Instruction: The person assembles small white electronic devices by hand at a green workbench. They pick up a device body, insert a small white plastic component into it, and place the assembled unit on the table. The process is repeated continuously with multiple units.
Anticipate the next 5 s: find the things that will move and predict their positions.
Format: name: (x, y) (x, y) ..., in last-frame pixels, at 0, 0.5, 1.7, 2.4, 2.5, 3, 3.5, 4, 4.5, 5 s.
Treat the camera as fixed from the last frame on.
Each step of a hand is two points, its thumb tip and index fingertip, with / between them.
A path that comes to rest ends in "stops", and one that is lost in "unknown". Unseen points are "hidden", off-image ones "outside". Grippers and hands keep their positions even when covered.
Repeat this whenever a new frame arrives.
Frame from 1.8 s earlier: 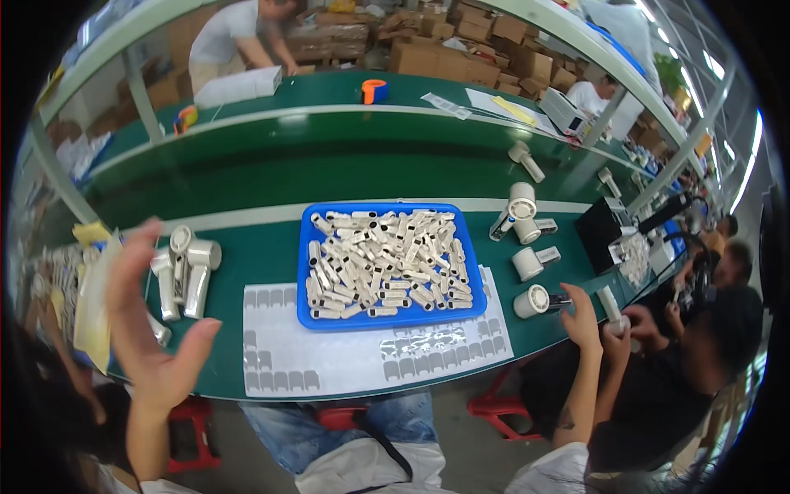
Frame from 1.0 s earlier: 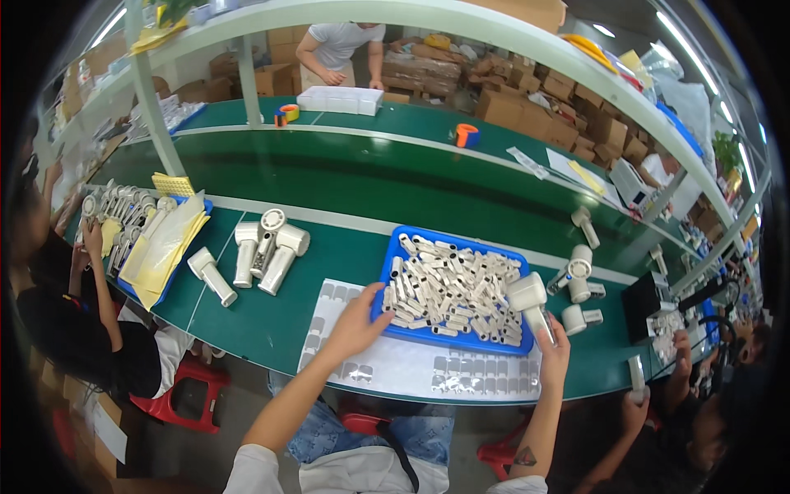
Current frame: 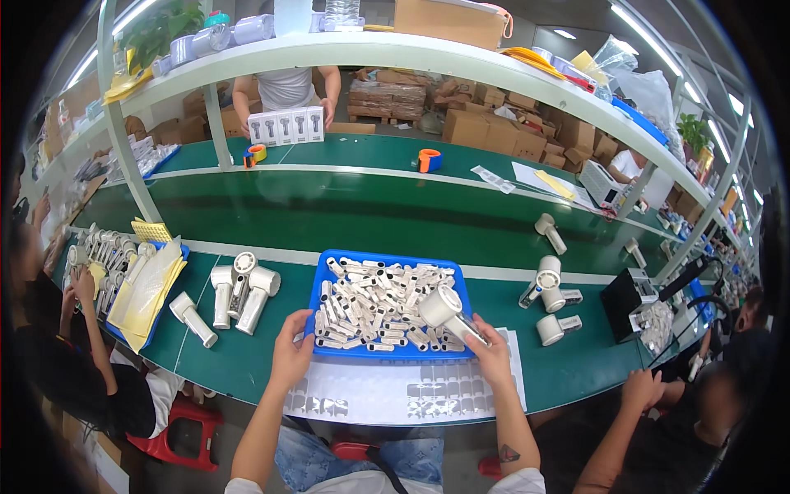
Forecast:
white handheld fan: (451, 316) (484, 335) hidden (519, 343) stops
small white plastic cover panel: hidden hidden hidden (453, 251) (461, 240) (498, 366) (490, 392) (518, 386) (508, 392) (488, 396)
left hand: (311, 338)/(308, 312) (321, 343)/(311, 319) (334, 358)/(316, 327) (331, 357)/(313, 327) (332, 357)/(315, 327) (324, 344)/(308, 319) (318, 354)/(300, 326) (341, 369)/(319, 328) (335, 376)/(321, 338) (308, 358)/(296, 337)
right hand: (464, 337)/(467, 323) (496, 358)/(503, 338) (460, 272)/(454, 266) (460, 252)/(459, 249) (468, 246)/(467, 242) (504, 374)/(504, 363) (500, 401)/(502, 392) (525, 394)/(525, 386) (515, 399)/(518, 389) (493, 406)/(496, 394)

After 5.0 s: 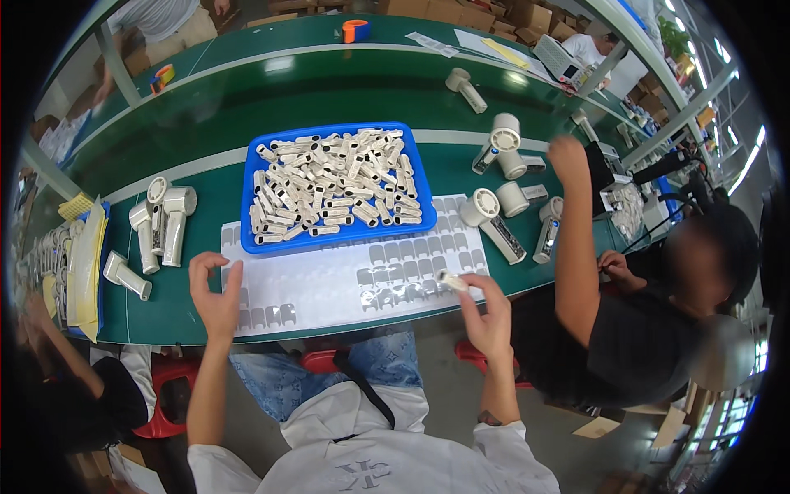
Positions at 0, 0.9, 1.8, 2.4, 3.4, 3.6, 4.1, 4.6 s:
white handheld fan: (491, 222) (491, 222) (323, 299) (309, 284) (345, 297) (351, 311) (336, 309) (340, 303)
small white plastic cover panel: (453, 282) (431, 295) (363, 264) (331, 277) (357, 288) hidden hidden hidden
left hand: (245, 273)/(227, 252) (390, 323)/(388, 300) (331, 317)/(319, 274) (311, 297)/(311, 268) (339, 314)/(333, 295) (338, 320)/(341, 292) (330, 319)/(327, 297) (331, 313)/(323, 286)
right hand: (461, 294)/(462, 279) (436, 306)/(432, 289) (359, 273)/(357, 252) (344, 283)/(330, 266) (361, 302)/(341, 274) (369, 316)/(344, 287) (354, 322)/(334, 288) (350, 316)/(335, 284)

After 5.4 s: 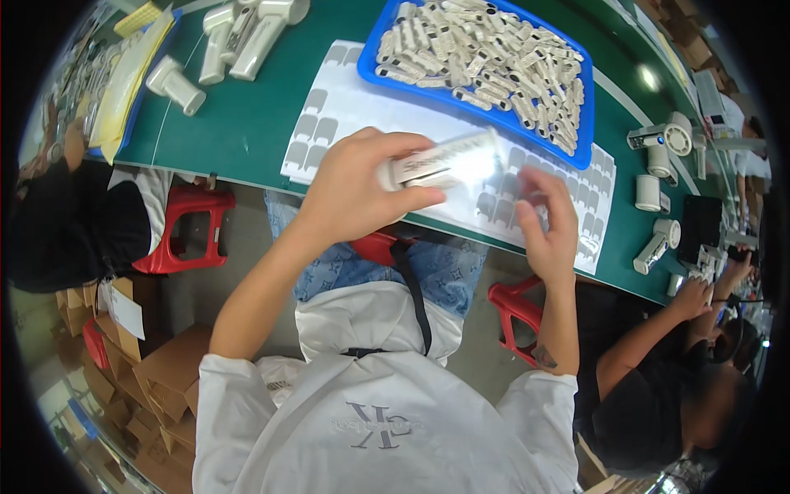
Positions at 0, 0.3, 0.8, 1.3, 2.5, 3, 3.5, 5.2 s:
white handheld fan: (438, 162) (411, 132) (393, 128) (356, 134) (425, 180) (448, 214) (448, 213) (442, 208)
small white plastic cover panel: hidden (414, 135) (390, 151) (338, 155) hidden hidden hidden hidden
small gray sticker: hidden hidden hidden hidden (516, 214) (457, 224) (458, 219) (452, 212)
left hand: (433, 198)/(425, 139) (413, 165)/(397, 120) (388, 158)/(387, 118) (337, 125)/(368, 107) (445, 197)/(465, 164) (465, 238)/(462, 199) (464, 234)/(468, 193) (468, 230)/(462, 192)
right hand: (518, 206)/(523, 171) (494, 216)/(499, 189) (493, 217)/(499, 191) (493, 205)/(497, 199) (531, 215)/(555, 196) (459, 238)/(497, 216) (461, 233)/(500, 215) (450, 225)/(482, 207)

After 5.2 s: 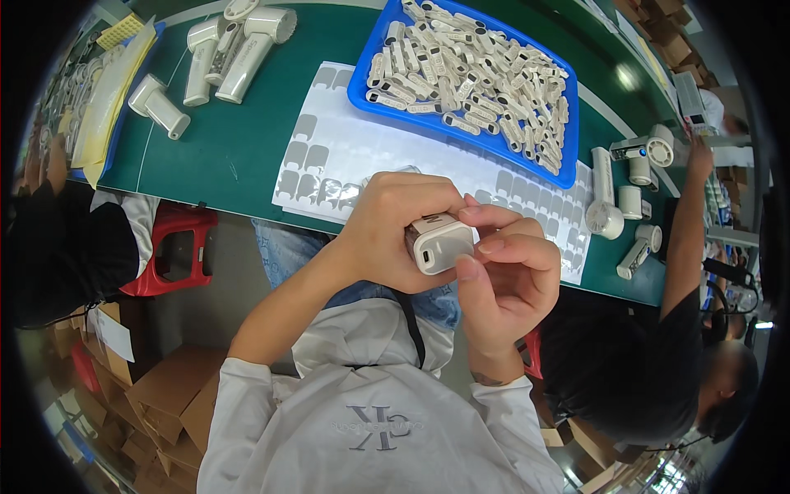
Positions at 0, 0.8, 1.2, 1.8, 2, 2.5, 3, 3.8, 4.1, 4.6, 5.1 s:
white handheld fan: (438, 242) (378, 207) (99, 125) (134, 135) stops
white handheld fan: (604, 198) (604, 198) (604, 198) (628, 213) (624, 217) (430, 178) (438, 157) (445, 155) (435, 161) (428, 165) (416, 158)
small white plastic cover panel: hidden hidden hidden hidden hidden hidden (517, 96) (475, 209) (454, 153) (448, 163) (437, 158)
small gray sticker: (449, 248) (385, 205) hidden hidden hidden hidden hidden hidden hidden hidden hidden
left hand: (463, 261)/(457, 226) (407, 231)/(411, 197) (111, 138)/(95, 118) (157, 159)/(146, 140) (138, 152)/(132, 140) (413, 220)/(421, 143) (403, 181)/(410, 112) (453, 226)/(498, 178) (434, 180)/(451, 139) (430, 178)/(440, 151) (419, 173)/(433, 147)
right hand: (449, 262)/(480, 248) (509, 231)/(494, 210) (589, 240)/(598, 228) (616, 227)/(649, 219) (596, 230)/(653, 217) (430, 214)/(426, 167) (523, 111)/(525, 100) (485, 211)/(485, 195) (467, 169)/(465, 147) (462, 176)/(458, 159) (455, 173)/(448, 158)

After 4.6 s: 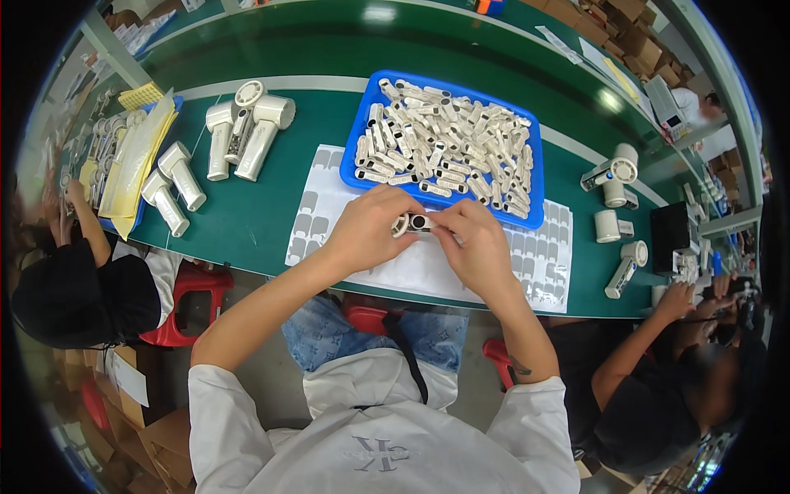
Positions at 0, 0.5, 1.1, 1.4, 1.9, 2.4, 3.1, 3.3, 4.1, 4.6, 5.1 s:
white handheld fan: (411, 226) (401, 221) (422, 258) (432, 247) (433, 252) (414, 281) (382, 349) (388, 337) (383, 304) (362, 370) (397, 391)
small white plastic cover panel: (426, 222) (416, 219) hidden hidden hidden (423, 293) (389, 354) (393, 338) (385, 301) (362, 375) (392, 332)
left hand: (413, 237)/(418, 213) (404, 234)/(412, 211) (408, 267)/(412, 248) (413, 256)/(415, 240) (426, 263)/(420, 244) (401, 246)/(392, 228) (367, 303)/(374, 306) (373, 298)/(375, 301) (378, 271)/(374, 248) (335, 301)/(364, 332) (430, 278)/(423, 331)
right hand: (438, 232)/(434, 218) (432, 230)/(425, 218) (425, 275)/(421, 234) (430, 266)/(424, 227) (438, 264)/(432, 230) (472, 287)/(442, 268) (418, 392)/(399, 368) (407, 334)/(396, 330) (397, 288)/(379, 294) (372, 410)/(365, 384) (425, 476)/(408, 408)

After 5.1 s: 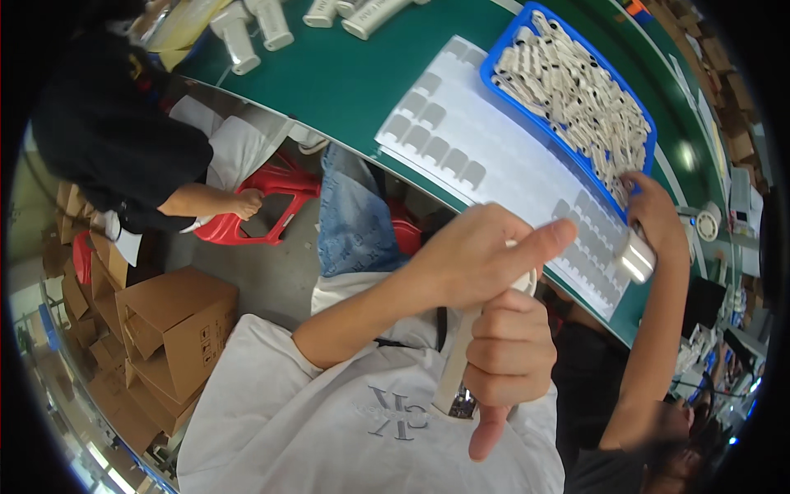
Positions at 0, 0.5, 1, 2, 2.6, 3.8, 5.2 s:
white handheld fan: (475, 340) (534, 190) (540, 202) (552, 157) (496, 143) (536, 222) (537, 226)
small white plastic cover panel: (471, 265) (547, 218) hidden hidden hidden hidden hidden
small gray sticker: hidden hidden hidden hidden hidden (612, 304) (559, 237)
left hand: (578, 223)/(512, 277) (557, 163)/(542, 136) (524, 210)/(542, 179) (530, 178)/(528, 140) (537, 163)/(518, 127) (556, 248)/(562, 222) (539, 244)/(561, 219)
right hand: (468, 453)/(475, 364) (536, 248)/(553, 201) (536, 223)/(554, 187) (584, 232)/(600, 210) (560, 248)/(567, 239) (616, 302)/(631, 297) (556, 254)/(601, 226)

